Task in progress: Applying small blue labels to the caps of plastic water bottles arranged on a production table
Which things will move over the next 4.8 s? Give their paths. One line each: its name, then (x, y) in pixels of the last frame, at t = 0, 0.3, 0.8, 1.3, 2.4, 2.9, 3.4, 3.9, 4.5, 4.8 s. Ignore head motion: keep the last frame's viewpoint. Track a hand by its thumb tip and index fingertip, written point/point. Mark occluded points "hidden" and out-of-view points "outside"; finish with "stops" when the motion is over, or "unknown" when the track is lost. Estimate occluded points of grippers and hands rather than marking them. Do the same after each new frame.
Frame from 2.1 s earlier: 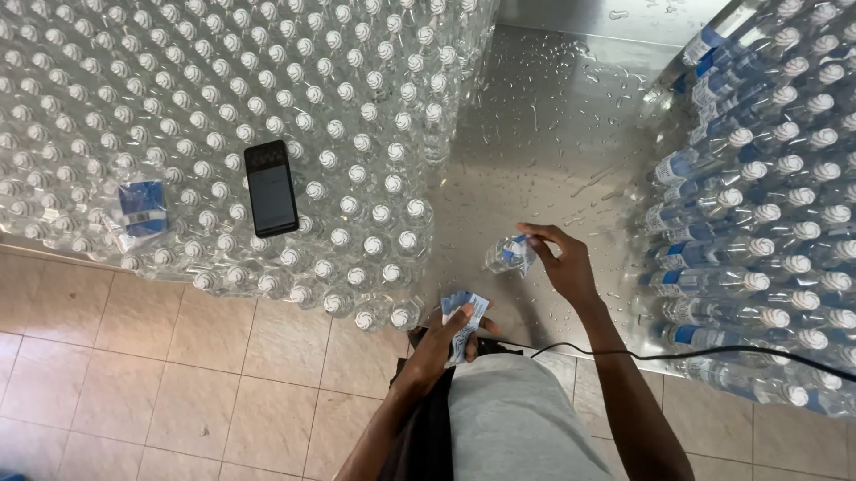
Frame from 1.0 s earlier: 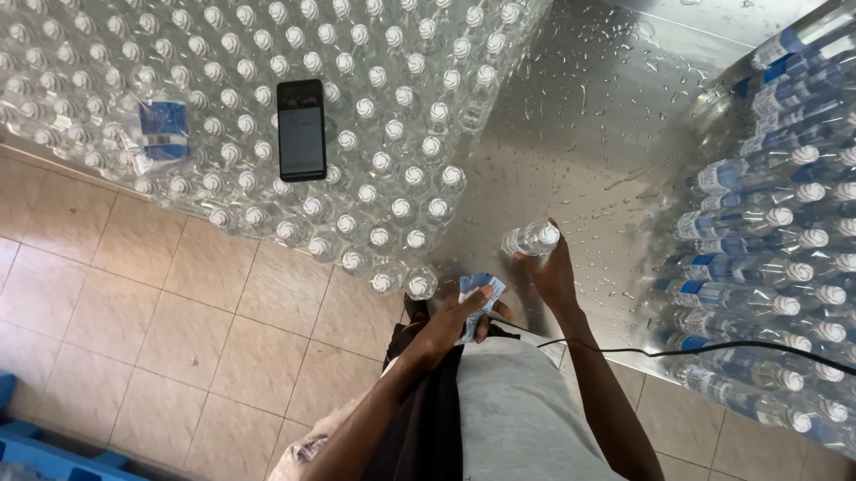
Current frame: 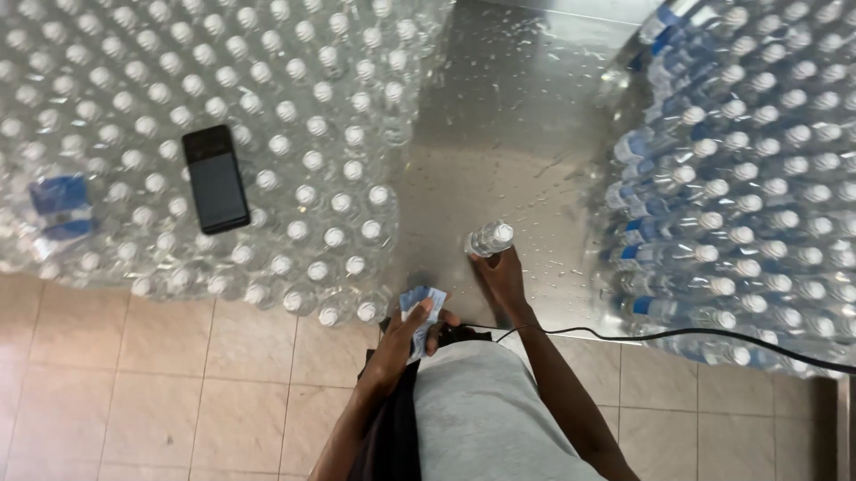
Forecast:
stack of blue and white labels: (421, 314) (430, 313) (421, 311) (395, 323) (448, 310) (429, 309) (418, 314) (420, 312) (413, 312) (411, 312)
clear water bottle with white cap: (490, 239) (576, 227) hidden hidden hidden hidden hidden hidden hidden hidden
clear water bottle with white cap: (379, 203) (379, 203) (379, 203) (382, 203) (458, 228) stops
blue and white sleeve label: (480, 243) (562, 231) hidden hidden hidden hidden hidden hidden hidden hidden
blue and white sleeve label: hidden hidden hidden hidden (466, 294) (464, 223) (471, 208) (463, 220) (449, 231) (452, 230)
left hand: (426, 295)/(450, 297) (436, 296)/(451, 304) (422, 296)/(444, 303) (394, 310)/(418, 302) (448, 286)/(480, 300) (425, 290)/(454, 288) (411, 284)/(453, 297) (415, 294)/(443, 288) (408, 296)/(436, 290) (405, 294)/(433, 288)
right hand: (472, 252)/(498, 237) (545, 240)/(568, 229) (480, 247)/(488, 224) (385, 224)/(382, 181) (471, 287)/(472, 261) (478, 214)/(473, 204) (493, 212)/(484, 204) (473, 230)/(474, 208) (450, 243)/(480, 197) (444, 241)/(475, 210)

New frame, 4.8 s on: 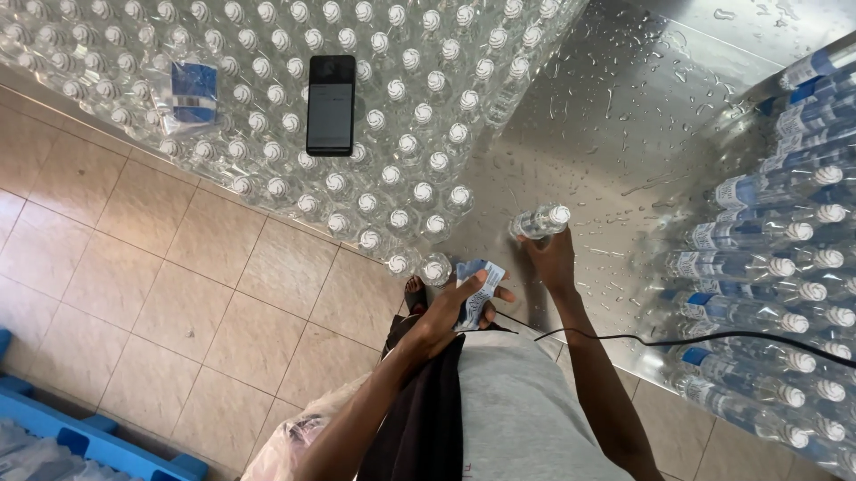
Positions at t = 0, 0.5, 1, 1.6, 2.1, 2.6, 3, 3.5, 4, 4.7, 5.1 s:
stack of blue and white labels: (479, 290) (477, 288) (487, 295) (486, 304) (501, 302) (483, 303) (457, 298) (460, 305) (463, 290) (494, 291) (489, 299)
clear water bottle with white cap: (540, 222) (541, 222) (561, 211) (817, 142) hidden hidden hidden hidden hidden hidden hidden
clear water bottle with white cap: (506, 92) (506, 92) (506, 92) (506, 92) (506, 92) (506, 92) (506, 92) (506, 92) (520, 165) (537, 244) (537, 244)
blue and white sleeve label: (527, 226) (526, 226) (550, 214) (795, 130) hidden hidden hidden hidden hidden hidden hidden
left hand: (481, 271)/(504, 274) (482, 270)/(504, 273) (496, 277)/(518, 281) (488, 286)/(508, 287) (506, 285)/(524, 288) (485, 285)/(501, 288) (457, 279)/(480, 277) (459, 286)/(485, 291) (459, 271)/(495, 268) (498, 247)/(529, 283) (490, 265)/(520, 298)
right hand: (516, 234)/(555, 213) (515, 234)/(555, 217) (547, 214)/(560, 190) (791, 156)/(809, 141) (701, 219)/(757, 177) (678, 247)/(720, 207) (677, 236)/(714, 197) (504, 111)/(533, 63) (504, 169)/(533, 133) (530, 266)/(554, 220) (506, 298)/(508, 254)

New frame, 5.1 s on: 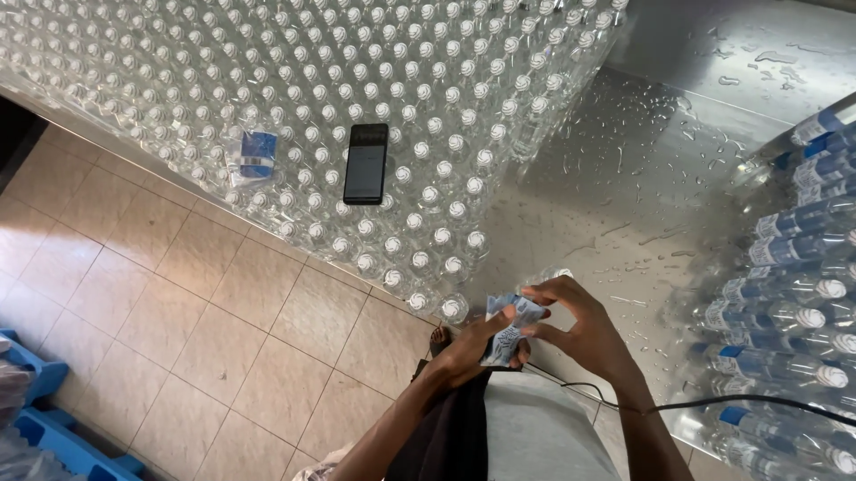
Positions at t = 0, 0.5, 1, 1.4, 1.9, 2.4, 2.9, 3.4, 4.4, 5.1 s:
stack of blue and white labels: (506, 330) (512, 331) (506, 327) (507, 327) (507, 326) (493, 312) (487, 311) (498, 321) (515, 331) (490, 308)
clear water bottle with white cap: (554, 281) (554, 281) (554, 281) (554, 281) (550, 281) (549, 283) (548, 282) (626, 247) hidden hidden
clear water bottle with white cap: hidden hidden hidden hidden hidden hidden hidden hidden (537, 120) (549, 264)
blue and white sleeve label: (526, 313) (537, 314) (563, 280) (558, 278) (548, 283) (538, 287) (538, 286) (611, 250) hidden hidden
left hand: (506, 297)/(536, 331) (523, 304)/(550, 326) (513, 304)/(537, 319) (513, 307)/(536, 320) (513, 305)/(538, 320) (492, 284)/(526, 305) (484, 291)/(512, 295) (496, 300)/(522, 303) (511, 312)/(535, 314) (483, 284)/(522, 290)
right hand: (523, 330)/(523, 289) (549, 308)/(553, 283) (575, 273)/(572, 264) (566, 292)/(576, 274) (541, 295)/(586, 262) (530, 293)/(565, 266) (525, 300)/(569, 267) (605, 247)/(630, 224) (532, 132)/(541, 89) (546, 270)/(554, 240)

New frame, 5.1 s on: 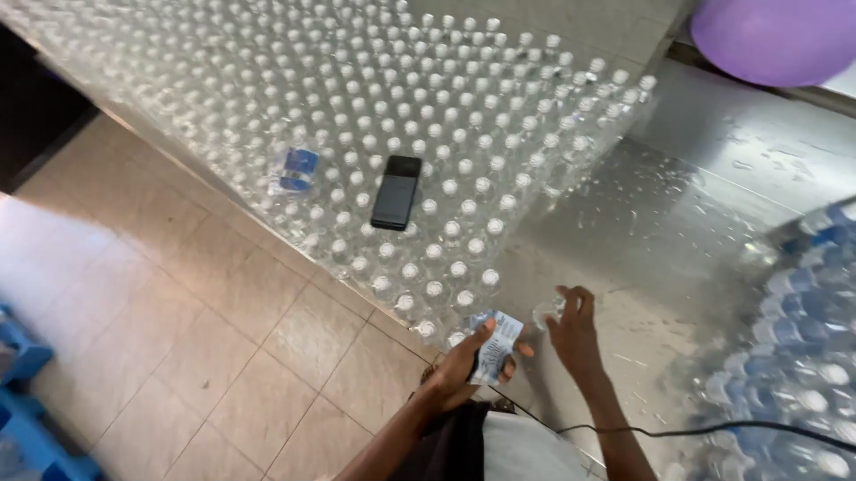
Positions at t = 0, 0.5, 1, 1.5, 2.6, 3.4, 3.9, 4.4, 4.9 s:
stack of blue and white labels: (494, 345) (513, 365) (514, 367) (507, 359) (515, 362) (510, 353) (509, 355) (517, 354) (505, 350)
clear water bottle with white cap: (552, 311) (559, 330) stops
blue and white sleeve label: hidden (537, 352) (556, 355) (573, 318) (577, 333) (571, 334) (570, 329) (572, 325) (547, 334)
left hand: (490, 319)/(526, 331) (522, 341)/(548, 365) (525, 337)/(548, 375) (515, 337)/(537, 351) (518, 341)/(543, 352) (505, 325)/(550, 354) (484, 333)/(545, 353) (524, 329)/(546, 356) (510, 326)/(533, 346)
right hand: (548, 318)/(559, 289) (530, 367)/(538, 335) (571, 347)/(576, 331) (593, 328)/(597, 313) (595, 323)/(590, 313) (594, 333)/(583, 328) (595, 330)/(585, 325) (560, 336)/(582, 323) (537, 340)/(584, 315)

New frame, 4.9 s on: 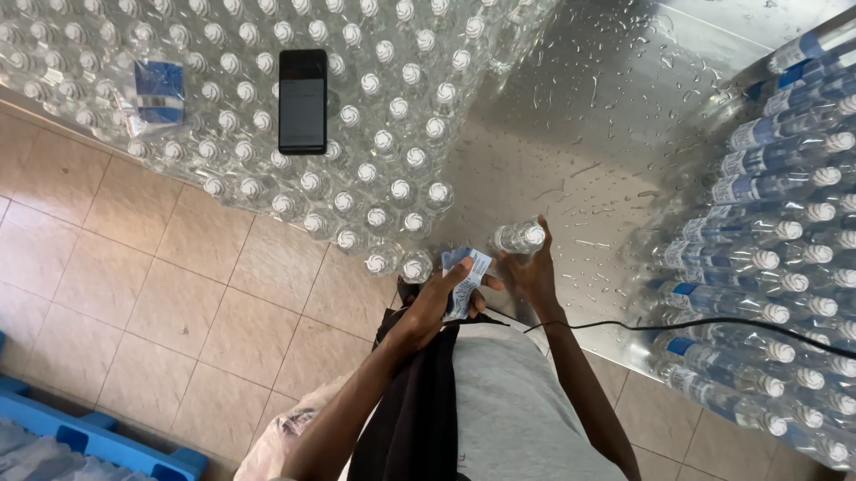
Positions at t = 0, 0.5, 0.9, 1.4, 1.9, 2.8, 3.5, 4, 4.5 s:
stack of blue and white labels: (464, 278) (451, 276) (459, 275) (475, 278) (460, 297) (458, 281) (482, 269) (480, 284) (469, 283)
clear water bottle with white cap: (518, 239) (522, 241) (522, 238) (531, 232) (731, 94) hidden hidden hidden hidden
clear water bottle with white cap: hidden hidden hidden hidden hidden (515, 41) (517, 211) stops
blue and white sleeve label: (510, 240) (508, 243) (509, 240) (522, 234) (705, 102) hidden hidden hidden hidden
left hand: (466, 254)/(494, 267) (455, 248)/(489, 263) (459, 255)/(484, 255) (476, 258)/(498, 262) (456, 278)/(481, 278) (449, 261)/(474, 256) (482, 241)/(516, 255) (491, 253)/(516, 285) (472, 254)/(504, 276)
right hand: (500, 249)/(546, 214) (502, 254)/(535, 232) (499, 251)/(532, 230) (514, 239)/(533, 218) (714, 89)/(766, 52) (497, 54)/(533, 6) (532, 233)/(554, 194) (522, 233)/(550, 208) (504, 216)/(537, 190)

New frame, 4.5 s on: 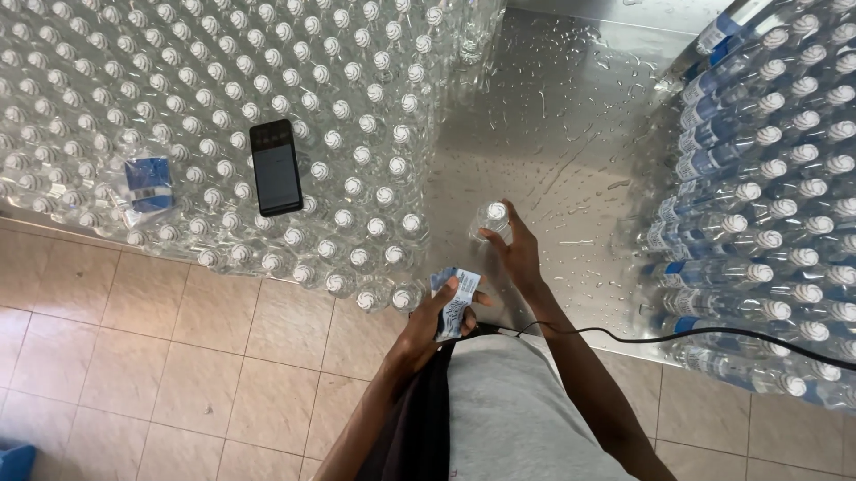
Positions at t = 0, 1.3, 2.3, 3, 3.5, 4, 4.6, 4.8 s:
stack of blue and white labels: (455, 298) (467, 300) (458, 301) (449, 301) (451, 299) (443, 302) (439, 307) (437, 306)
blue and white sleeve label: hidden (479, 280) (499, 216) (496, 214) (491, 211) (483, 224) stops
left hand: (450, 269)/(488, 285) (464, 274)/(491, 296) (455, 277)/(486, 284) (444, 278)/(474, 279) (450, 271)/(482, 287) (441, 281)/(470, 280) (434, 288)/(460, 285) (433, 287)/(459, 285)
right hand: (480, 230)/(507, 199) (478, 297)/(478, 259) (504, 199)/(498, 188) (517, 202)/(512, 191) (486, 234)/(506, 202) (477, 237)/(511, 193) (478, 240)/(508, 208) (475, 240)/(505, 208)

